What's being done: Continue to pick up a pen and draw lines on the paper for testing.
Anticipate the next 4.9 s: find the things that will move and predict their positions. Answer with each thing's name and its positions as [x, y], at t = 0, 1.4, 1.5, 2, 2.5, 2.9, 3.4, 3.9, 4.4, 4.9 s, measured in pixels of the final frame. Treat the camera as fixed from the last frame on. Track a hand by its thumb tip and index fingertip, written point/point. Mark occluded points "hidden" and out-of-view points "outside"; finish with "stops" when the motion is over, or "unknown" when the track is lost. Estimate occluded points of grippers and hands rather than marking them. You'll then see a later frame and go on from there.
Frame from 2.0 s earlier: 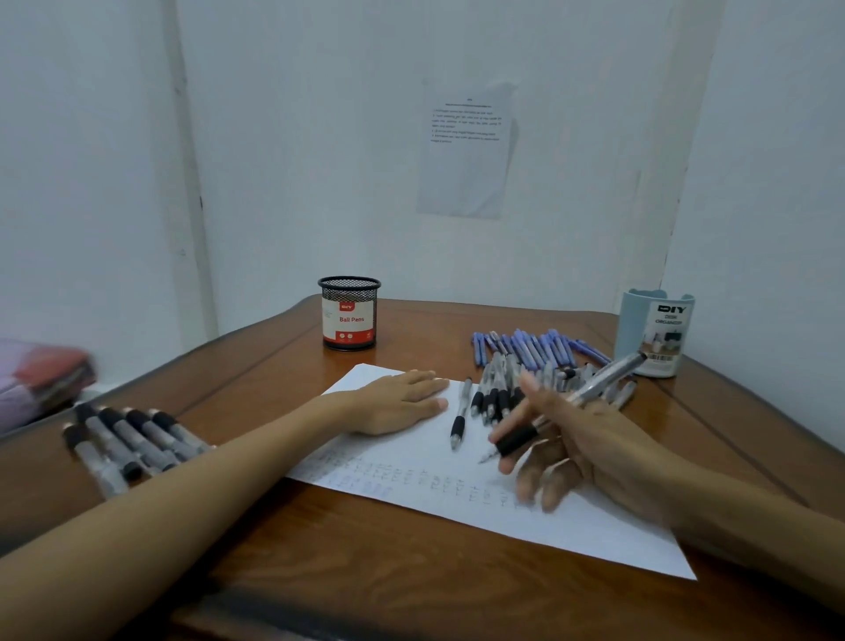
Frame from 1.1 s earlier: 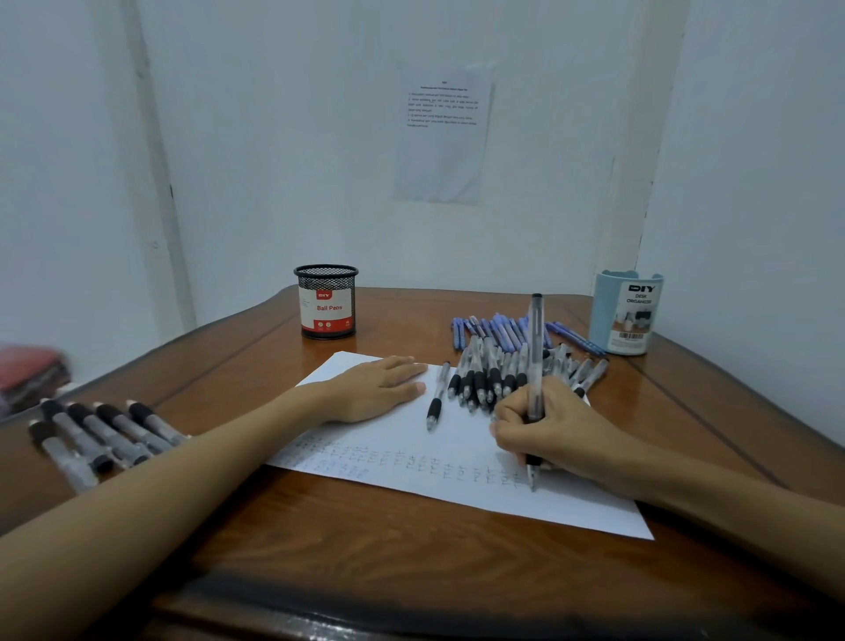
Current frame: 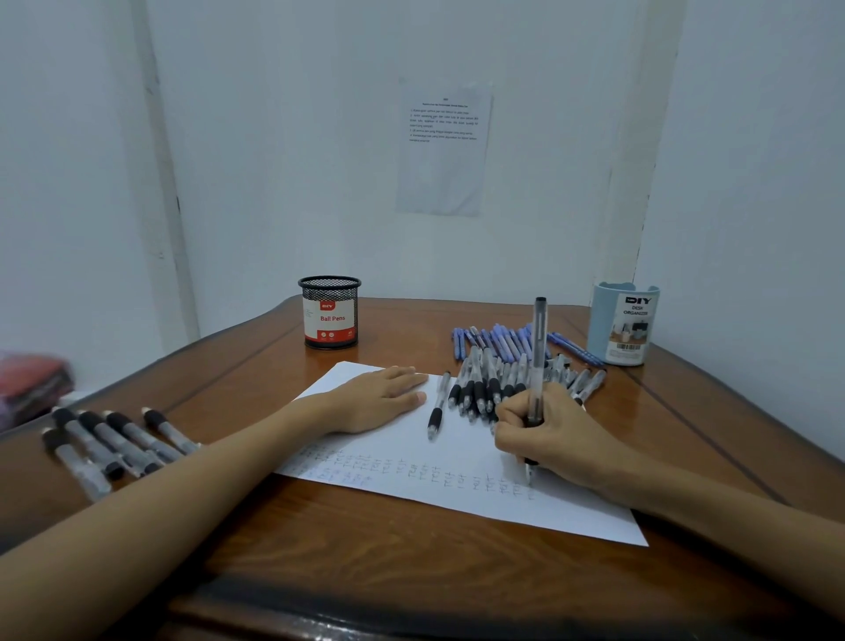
clear pen with black grip: [173, 434] [173, 434] [173, 434] [113, 467] [277, 387] [561, 391] [582, 405] [617, 396] [586, 423] [587, 414]
left hand: [424, 392]/[430, 371] [355, 369]/[359, 361] [311, 361]/[321, 352] [119, 413]/[145, 404] [202, 371]/[213, 367] [419, 385]/[416, 373] [432, 403]/[421, 393] [427, 405]/[422, 387] stops
right hand: [491, 434]/[535, 443] [485, 344]/[499, 351] [453, 334]/[471, 330] [151, 471]/[191, 442] [317, 323]/[319, 306] [544, 343]/[556, 318] [564, 372]/[572, 335] [579, 372]/[582, 375] [507, 426]/[560, 446] [522, 426]/[562, 443]

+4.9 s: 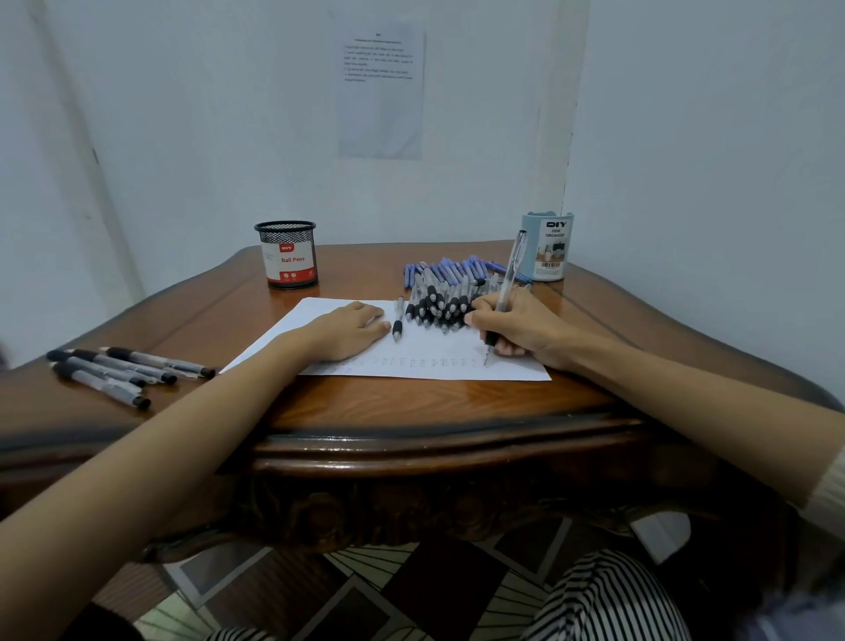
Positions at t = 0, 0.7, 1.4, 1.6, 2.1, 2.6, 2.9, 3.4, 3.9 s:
clear pen with black grip: [506, 293] [508, 293] [513, 288] [514, 312] [515, 310] [459, 275] hidden hidden hidden
clear pen with black grip: [160, 362] [160, 362] [160, 362] [160, 362] [160, 362] [160, 362] [160, 362] [160, 362] [179, 327]
left hand: [388, 320]/[382, 309] [389, 321]/[384, 309] [389, 321]/[383, 309] [389, 320]/[383, 309] [391, 322]/[386, 309] [388, 316]/[382, 307] [387, 313]/[381, 308] [134, 317]/[143, 315] [100, 352]/[106, 337]
right hand: [465, 321]/[494, 325] [470, 320]/[494, 326] [484, 259]/[494, 315] [479, 270]/[472, 283] [488, 267]/[464, 282] [454, 266]/[459, 273] [449, 275]/[456, 275] [186, 349]/[209, 352] [216, 311]/[216, 314]

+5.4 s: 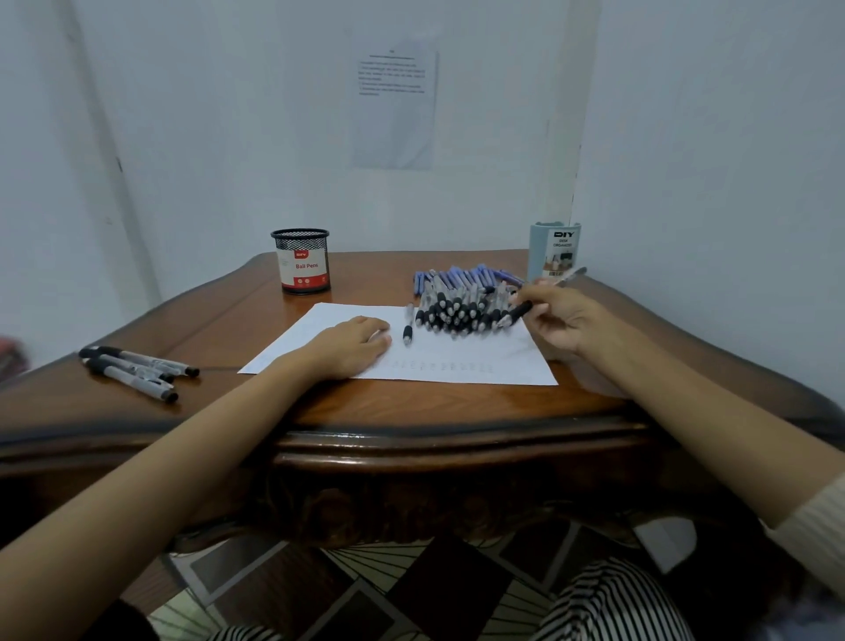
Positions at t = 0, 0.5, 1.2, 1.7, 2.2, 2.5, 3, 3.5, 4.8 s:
clear pen with black grip: [539, 299] [541, 298] [516, 303] [516, 310] [538, 286] [522, 304] [525, 301] stops
right hand: [510, 297]/[527, 284] [486, 290]/[477, 333] [506, 278]/[498, 279] [504, 286]/[514, 257] [510, 285]/[511, 275] [475, 312]/[487, 336] [481, 328]/[512, 335] [482, 324]/[510, 334] [507, 264]/[495, 302]

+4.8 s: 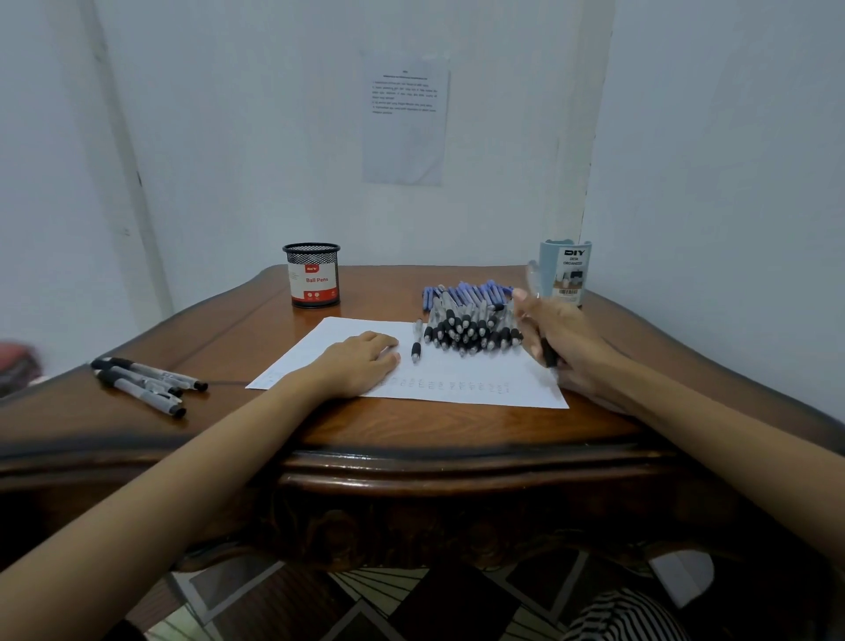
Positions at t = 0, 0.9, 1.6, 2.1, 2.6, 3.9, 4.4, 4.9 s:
clear pen with black grip: [541, 324] [523, 325] hidden hidden hidden hidden hidden hidden
clear pen with black grip: [160, 374] [160, 374] [160, 374] [137, 376] [396, 285] [552, 325] stops
left hand: [398, 349]/[399, 338] [400, 351]/[400, 339] [215, 327]/[230, 325] [121, 353]/[123, 354] [247, 320]/[245, 322] [395, 344]/[395, 333] stops
right hand: [517, 283]/[505, 321] [497, 304]/[485, 315] [299, 321]/[308, 325] [181, 379]/[191, 383] [403, 241]/[396, 248] [494, 331]/[499, 352] [503, 349]/[533, 352] [505, 344]/[532, 352]

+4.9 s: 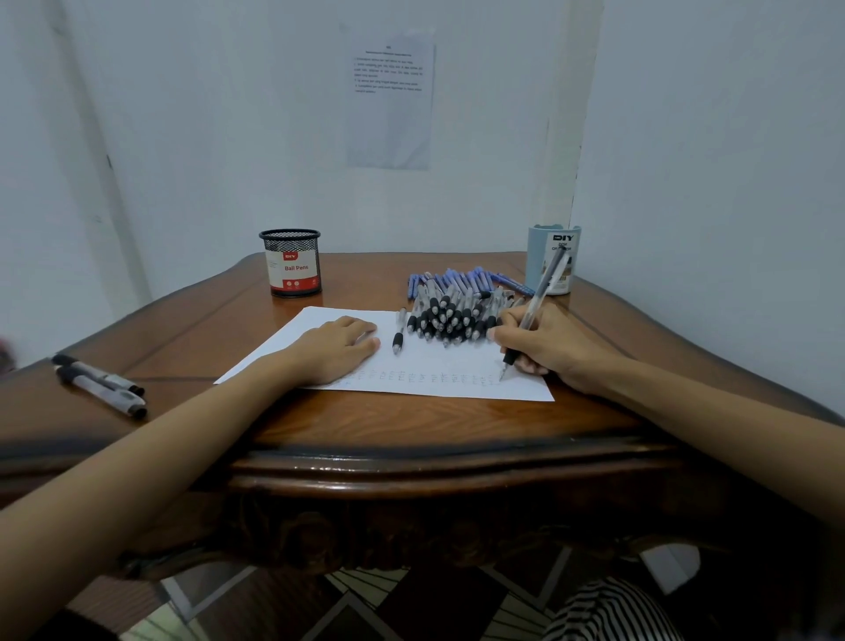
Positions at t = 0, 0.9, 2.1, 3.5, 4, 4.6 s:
clear pen with black grip: [535, 311] [535, 303] [528, 333] hidden hidden hidden
clear pen with black grip: [102, 393] [102, 393] [102, 393] [102, 393] [91, 386] [127, 345]
left hand: [378, 336]/[377, 322] [377, 335]/[377, 323] [378, 336]/[378, 323] [73, 356]/[73, 348] [52, 371]/[64, 363] [42, 370]/[50, 364]
right hand: [490, 333]/[518, 342] [492, 328]/[519, 339] [507, 295]/[482, 334] [116, 352]/[150, 363] [86, 386]/[145, 372] [153, 330]/[177, 345]

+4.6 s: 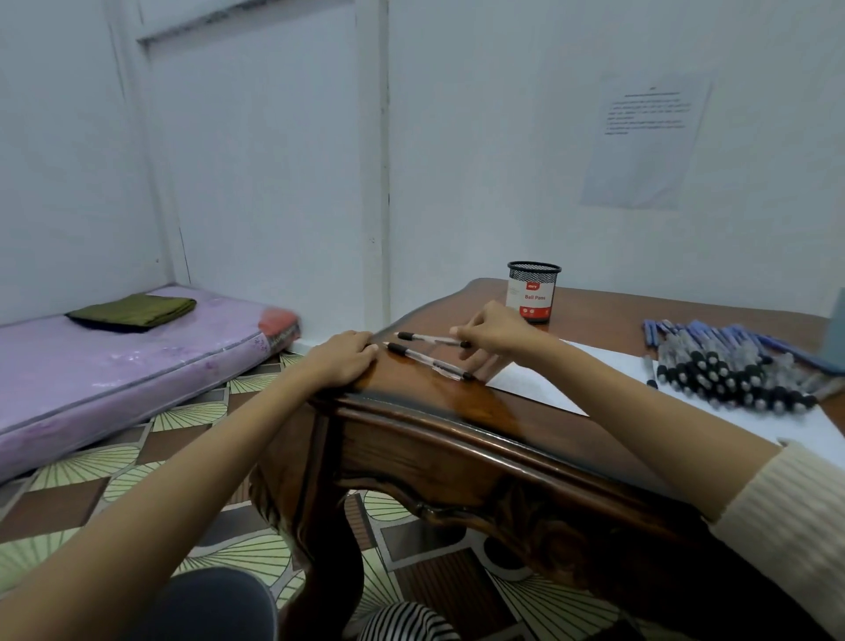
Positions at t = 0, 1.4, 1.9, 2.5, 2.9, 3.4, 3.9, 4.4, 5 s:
clear pen with black grip: [440, 340] [836, 395] outside outside outside outside outside outside outside
left hand: [374, 345]/[372, 341] [644, 373]/[635, 365] stops
right hand: [450, 332]/[457, 346] [838, 352]/outside outside/[792, 380] [782, 406]/outside [795, 409]/outside [802, 410]/outside [805, 410]/outside [844, 353]/outside [839, 366]/[795, 384]

